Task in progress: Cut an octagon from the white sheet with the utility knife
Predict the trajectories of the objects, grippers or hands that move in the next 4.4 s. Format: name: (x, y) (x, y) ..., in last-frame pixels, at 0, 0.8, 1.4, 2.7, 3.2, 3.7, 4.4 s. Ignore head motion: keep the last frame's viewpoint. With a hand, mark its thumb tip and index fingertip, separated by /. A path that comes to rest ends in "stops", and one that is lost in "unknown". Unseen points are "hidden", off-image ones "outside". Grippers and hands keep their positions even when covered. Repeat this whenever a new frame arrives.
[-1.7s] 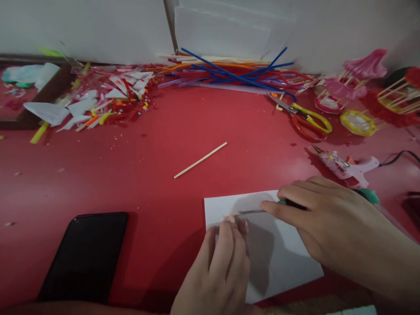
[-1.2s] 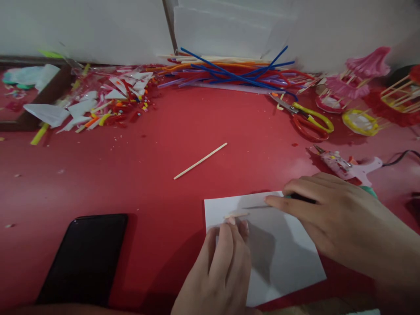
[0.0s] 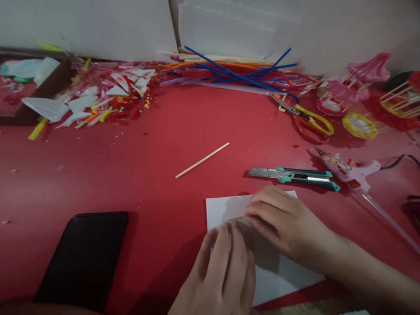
green and black utility knife: (294, 177) (294, 177) (294, 177) (285, 204) (281, 211) (281, 214) (290, 215)
left hand: (251, 283)/(247, 247) (256, 285)/(248, 244) (247, 276)/(244, 239) (269, 307)/(245, 234) (267, 303)/(245, 234) (266, 296)/(246, 234) (268, 297)/(246, 233)
right hand: (251, 216)/(247, 224) (250, 214)/(246, 221) (250, 216)/(246, 221) (267, 213)/(248, 207) (273, 216)/(249, 214) (273, 219)/(253, 218) (282, 219)/(260, 218)

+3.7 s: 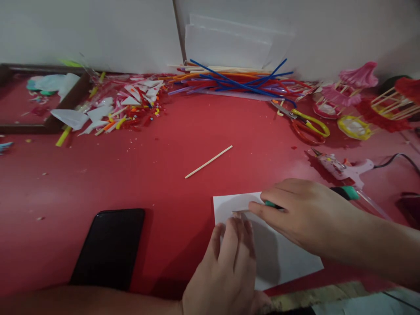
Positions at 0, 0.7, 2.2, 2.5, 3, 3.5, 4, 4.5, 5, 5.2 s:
green and black utility knife: (281, 207) (288, 207) (299, 205) (298, 205) (290, 208) (294, 208) (300, 206) (299, 205) (291, 207) (293, 207)
left hand: (270, 283)/(250, 228) (272, 284)/(250, 227) (274, 287)/(249, 226) (274, 288)/(250, 226) (274, 287)/(249, 226) (272, 287)/(249, 226) (274, 289)/(249, 225) (276, 291)/(249, 226) (272, 290)/(249, 226) (273, 286)/(249, 226)
right hand: (274, 213)/(256, 213) (283, 213)/(262, 213) (297, 212)/(271, 208) (292, 211)/(271, 208) (286, 209)/(266, 210) (290, 210)/(267, 208) (301, 208)/(274, 208) (291, 210)/(271, 208) (287, 212)/(264, 208) (286, 213)/(267, 209)

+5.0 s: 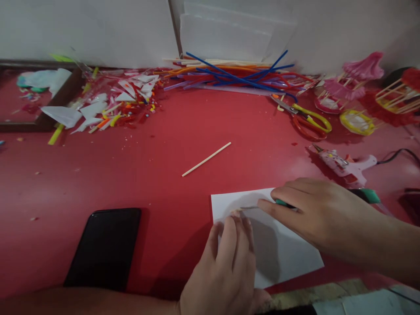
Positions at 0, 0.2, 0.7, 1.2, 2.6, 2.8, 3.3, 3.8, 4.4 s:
green and black utility knife: (291, 206) (292, 205) (300, 204) (300, 192) (274, 161) (274, 161) (274, 161) (274, 161) (271, 159)
white sheet: (266, 237) (266, 237) (266, 237) (266, 237) (256, 224) (256, 223) (256, 223) (260, 227) (260, 222)
short wooden stick: (239, 209) (239, 210) (239, 210) (243, 209) (209, 172) (210, 171) (210, 174) (206, 175) (203, 173)
left hand: (271, 288)/(248, 225) (272, 285)/(247, 224) (274, 286)/(248, 223) (272, 291)/(249, 226) (202, 171)/(204, 172) (204, 171)/(206, 171) (207, 175)/(211, 170) (205, 174)/(207, 171) (191, 166)/(191, 167)
right hand: (286, 210)/(263, 207) (285, 211)/(266, 208) (295, 208)/(271, 207) (288, 198)/(269, 195) (252, 204)/(248, 185) (252, 199)/(244, 186) (251, 250)/(239, 186) (249, 220)/(251, 180) (278, 166)/(273, 149)

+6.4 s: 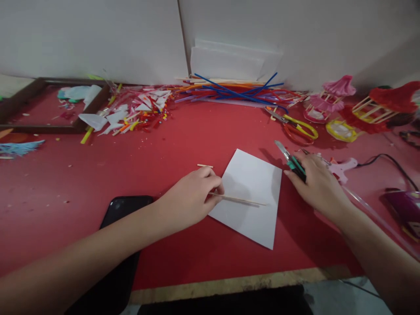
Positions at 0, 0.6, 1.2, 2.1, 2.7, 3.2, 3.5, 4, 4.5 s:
long wooden stick: (237, 200) (236, 211) (243, 208) (244, 219) stops
left hand: (220, 196)/(220, 199) (220, 219)/(221, 220) (220, 211)/(223, 212) (231, 259)/(242, 247) (233, 257)/(241, 239) (241, 262)/(234, 238) (242, 262)/(234, 236) (238, 259)/(236, 235) (242, 260)/(236, 235)
right hand: (287, 169)/(290, 155) (253, 208)/(244, 201) (257, 209)/(249, 208) (263, 222)/(255, 222) (263, 221)/(256, 224) (266, 225)/(256, 227) (265, 222)/(255, 224) stops

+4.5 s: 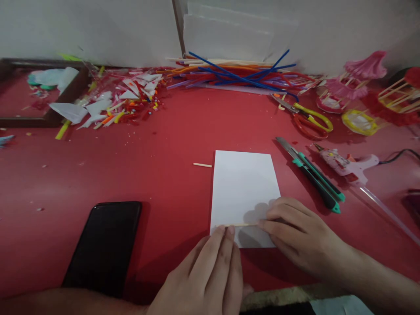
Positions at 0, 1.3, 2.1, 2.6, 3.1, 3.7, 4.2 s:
left hand: (245, 277)/(238, 246) (246, 282)/(238, 250) (247, 281)/(238, 249) (243, 276)/(240, 249) (238, 274)/(254, 254) stops
right hand: (273, 230)/(258, 230) (282, 224)/(277, 230) (282, 225)/(280, 232) (280, 226)/(278, 230) (280, 224)/(280, 232) (281, 225)/(278, 231) (281, 226)/(277, 229)

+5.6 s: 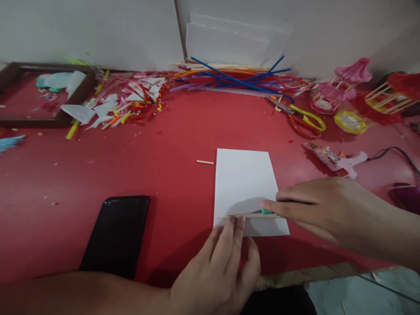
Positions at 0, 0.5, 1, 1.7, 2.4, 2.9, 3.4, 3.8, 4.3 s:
green and black utility knife: hidden hidden hidden (293, 211) (299, 210) (307, 210) (318, 211) (325, 213) (339, 213)
left hand: (243, 264)/(252, 241) (246, 264)/(251, 242) (251, 268)/(251, 240) (247, 264)/(252, 241) (253, 273)/(253, 240) (253, 271)/(254, 240) (250, 268)/(254, 240) stops

